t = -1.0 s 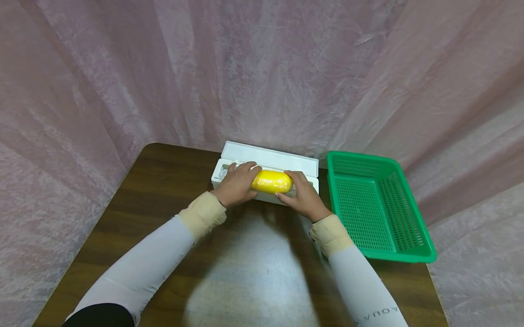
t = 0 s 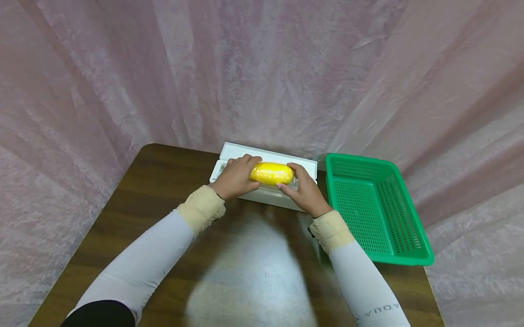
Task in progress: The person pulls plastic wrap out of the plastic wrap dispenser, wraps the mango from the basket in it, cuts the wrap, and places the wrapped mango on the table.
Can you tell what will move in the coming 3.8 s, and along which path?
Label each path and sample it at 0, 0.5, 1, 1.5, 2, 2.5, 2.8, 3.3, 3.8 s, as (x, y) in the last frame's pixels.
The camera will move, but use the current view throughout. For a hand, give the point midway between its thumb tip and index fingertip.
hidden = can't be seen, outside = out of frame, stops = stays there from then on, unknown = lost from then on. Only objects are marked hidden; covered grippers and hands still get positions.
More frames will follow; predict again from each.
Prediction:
yellow mango: (271, 174) (272, 169) (273, 164) (274, 158) (275, 153) (278, 146) (278, 142) (280, 136) (280, 142)
clear plastic wrap sheet: (267, 180) (267, 178) (267, 175) (267, 172) (267, 169) (269, 165) stops
left hand: (258, 171) (258, 168) (260, 163) (260, 158) (261, 153) (264, 146) (264, 142) (265, 136) (264, 141)
right hand: (280, 175) (281, 170) (283, 166) (286, 160) (287, 156) (290, 149) (292, 145) (295, 140) (296, 147)

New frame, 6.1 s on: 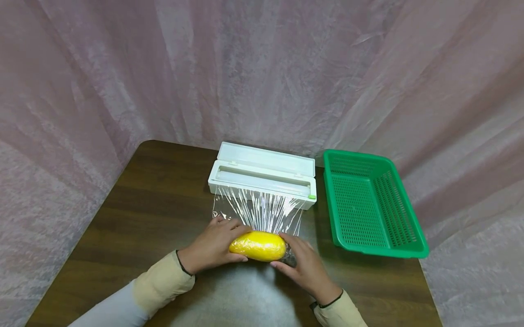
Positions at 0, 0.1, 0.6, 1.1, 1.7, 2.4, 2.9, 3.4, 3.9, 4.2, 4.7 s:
yellow mango: (258, 245) (257, 245) (256, 239) (255, 231) (255, 227) (257, 221) (258, 215) (257, 212) stops
clear plastic wrap sheet: (257, 221) (257, 221) (256, 218) (256, 214) (256, 212) stops
left hand: (248, 245) (248, 244) (250, 239) (251, 231) (251, 223) (252, 210) (255, 219) (255, 215) (257, 214) stops
right hand: (273, 248) (274, 247) (266, 243) (262, 237) (264, 229) (264, 223) (266, 216) (268, 211) (269, 208) (270, 208) (282, 206)

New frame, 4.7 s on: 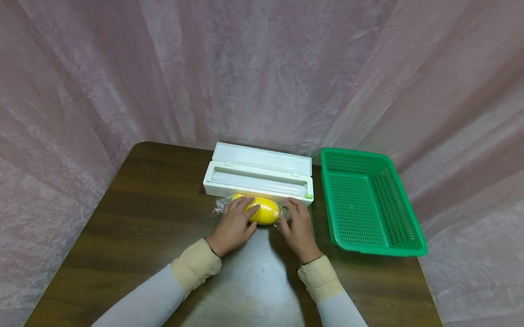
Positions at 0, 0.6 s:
left hand: (255, 213) (282, 200)
right hand: (279, 207) (304, 194)

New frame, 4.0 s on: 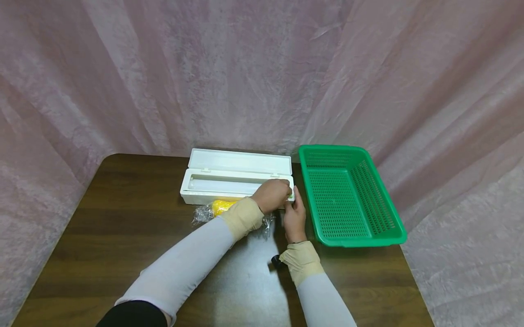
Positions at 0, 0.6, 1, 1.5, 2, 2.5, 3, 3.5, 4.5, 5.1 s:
small green slide cutter: (290, 196) (290, 196) (290, 196) (288, 196) (282, 195) (278, 195) (276, 194) (274, 194) (268, 194) (262, 194)
left hand: (285, 196) (284, 196) (282, 195) (282, 195) (276, 195) (273, 196) (271, 195) (270, 195) (263, 195) (259, 194)

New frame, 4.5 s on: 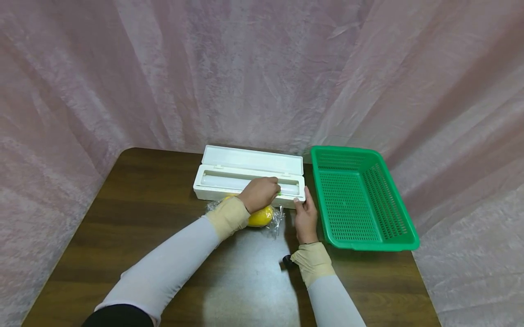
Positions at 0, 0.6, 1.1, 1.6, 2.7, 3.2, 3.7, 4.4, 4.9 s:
small green slide cutter: (278, 193) (272, 193) (269, 192) (264, 191) (257, 190) (254, 190) (253, 189) (247, 189) (239, 189)
left hand: (274, 193) (269, 193) (265, 193) (260, 192) (253, 192) (251, 192) (248, 192) (244, 192) (235, 191)

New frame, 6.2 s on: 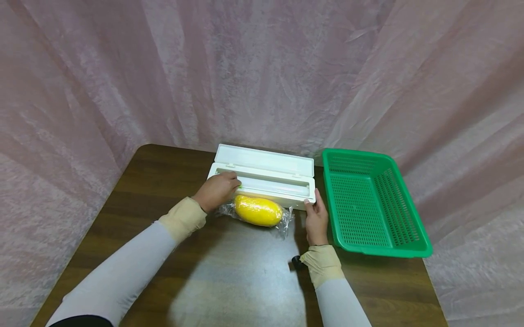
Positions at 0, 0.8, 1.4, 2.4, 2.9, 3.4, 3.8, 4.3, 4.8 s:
small green slide cutter: (238, 186) (234, 186) (231, 185) (221, 184) (219, 183) (217, 183) (214, 184) (210, 181) (210, 182)
left hand: (236, 188) (232, 187) (227, 186) (216, 185) (213, 185) (211, 184) stops

